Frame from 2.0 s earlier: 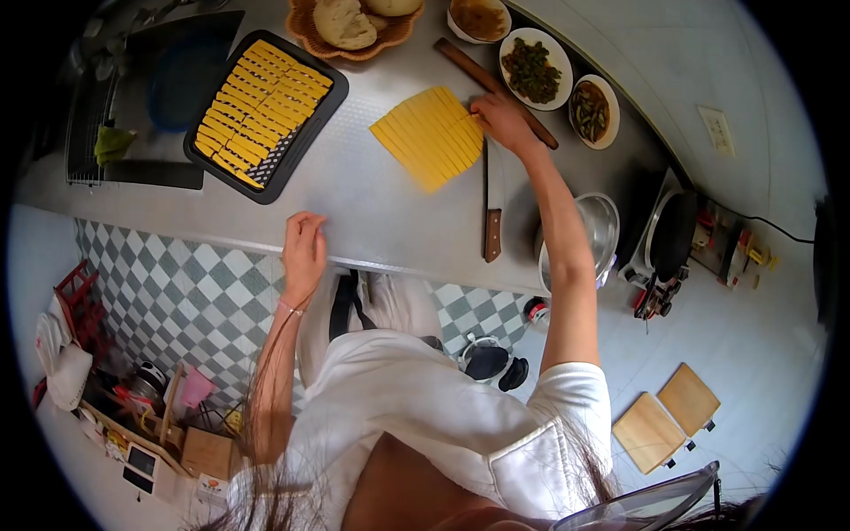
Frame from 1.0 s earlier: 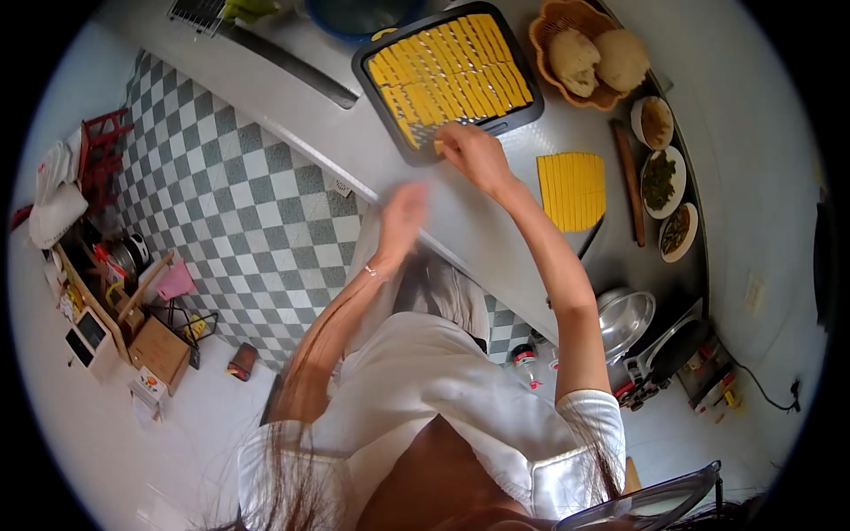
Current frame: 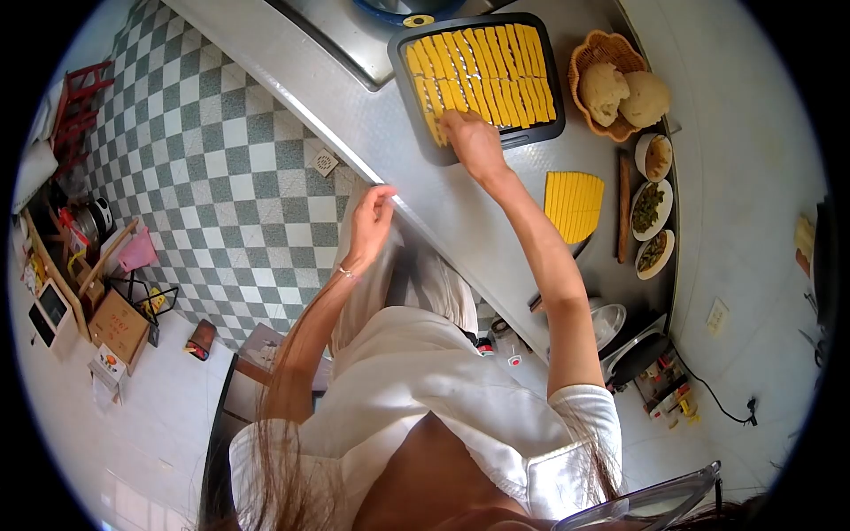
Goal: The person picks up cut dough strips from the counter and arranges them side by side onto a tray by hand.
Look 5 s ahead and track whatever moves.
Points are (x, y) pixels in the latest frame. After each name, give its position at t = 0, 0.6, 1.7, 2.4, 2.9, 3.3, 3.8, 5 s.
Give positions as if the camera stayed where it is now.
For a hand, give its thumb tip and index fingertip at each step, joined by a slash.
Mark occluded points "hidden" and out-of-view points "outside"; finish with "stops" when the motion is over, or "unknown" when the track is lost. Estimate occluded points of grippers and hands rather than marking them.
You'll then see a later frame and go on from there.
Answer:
long yellow dough strip: (549, 191) (549, 191) (549, 191) (549, 191) (549, 191) (550, 194) (560, 202) (478, 133)
left hand: (390, 200)/(392, 192) (395, 203)/(398, 195) (464, 239)/(472, 233) (471, 234)/(471, 228) (549, 187)/(554, 174) (546, 184)/(549, 178) (548, 214)/(555, 212) (454, 143)/(452, 136)
right hand: (445, 127)/(449, 125) (459, 155)/(452, 141) (606, 193)/(601, 180) (597, 190)/(600, 182) (570, 262)/(568, 256) (563, 269)/(561, 264) (559, 216)/(567, 201) (493, 135)/(497, 127)

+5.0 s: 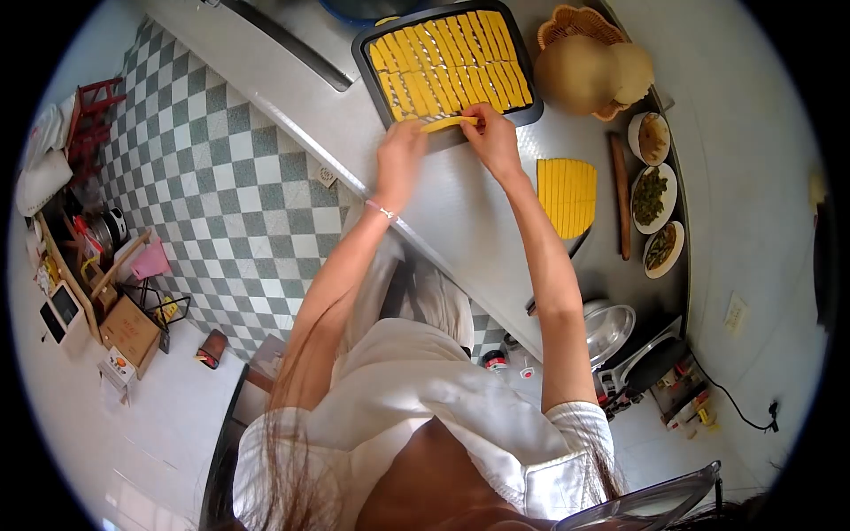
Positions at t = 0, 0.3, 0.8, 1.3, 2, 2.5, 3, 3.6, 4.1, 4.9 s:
left hand: (422, 133)/(419, 126) (424, 134)/(420, 126) (422, 133)/(419, 123) (424, 133)/(420, 123) (421, 133)/(421, 123) (421, 130)/(420, 122) (420, 131)/(419, 119) (416, 128)/(419, 118) (405, 125)/(408, 120) (394, 153)/(404, 135)
right hand: (462, 122)/(467, 114) (465, 122)/(467, 113) (477, 121)/(479, 110) (484, 124)/(487, 116) (474, 120)/(482, 121) (475, 120)/(486, 122) (478, 124)/(487, 122) (482, 132)/(482, 120) (484, 128)/(485, 120) (426, 244)/(423, 239)

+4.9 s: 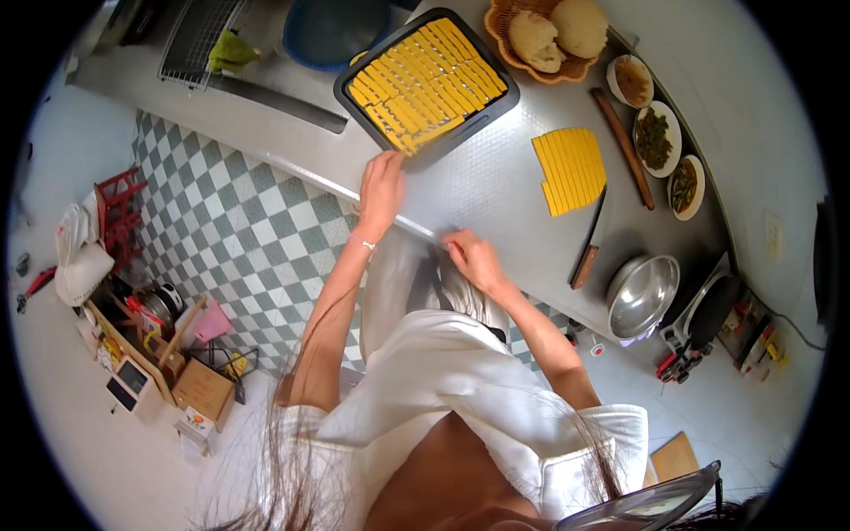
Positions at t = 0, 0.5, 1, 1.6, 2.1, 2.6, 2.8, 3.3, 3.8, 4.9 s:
long yellow dough strip: (434, 133) (444, 130) (443, 132) (437, 136) (442, 129) (442, 128) (438, 129) (517, 174) (533, 167) (526, 160)
left hand: (398, 173)/(402, 155) (417, 160)/(422, 141) (418, 157)/(422, 139) (406, 151)/(404, 140) (423, 145)/(418, 135) (429, 136)/(422, 130) (438, 134)/(434, 125) (509, 152)/(514, 145) (527, 151)/(531, 140) (548, 209)/(554, 205)
right hand: (451, 245)/(448, 241) (485, 276)/(481, 270) (507, 293)/(504, 285) (510, 269)/(508, 264) (482, 214)/(480, 209) (457, 148)/(453, 130) (446, 139)/(441, 125) (520, 183)/(523, 175) (543, 210)/(550, 204) (557, 213)/(563, 199)

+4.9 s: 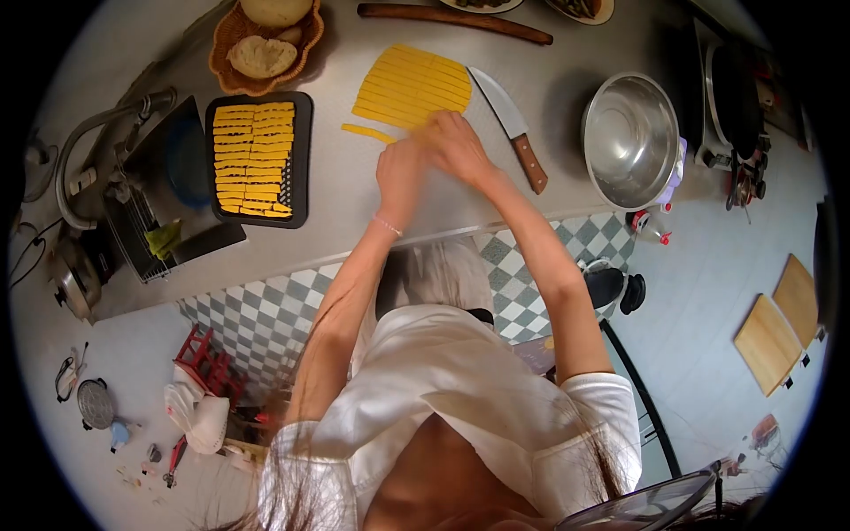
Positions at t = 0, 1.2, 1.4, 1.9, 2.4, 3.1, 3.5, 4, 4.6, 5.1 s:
yellow dough strip: (425, 134) (287, 188) (282, 190) (281, 193) (282, 191) (287, 188) (285, 187) (278, 202) (275, 212) (281, 189)
left hand: (420, 153)/(419, 147) (293, 211)/(284, 205) (286, 207)/(279, 205) (283, 211)/(275, 206) (277, 218)/(277, 208) (282, 211)/(279, 205) (282, 212)/(277, 204) (276, 220)/(276, 206) (274, 245)/(273, 229) (285, 212)/(277, 206)
right hand: (431, 149)/(419, 135) (287, 187)/(279, 178) (284, 186)/(273, 184) (285, 184)/(270, 185) (286, 172)/(273, 171) (287, 175)/(288, 166) (284, 173)/(286, 165) (285, 205)/(273, 205) (286, 211)/(272, 209) (338, 221)/(330, 216)

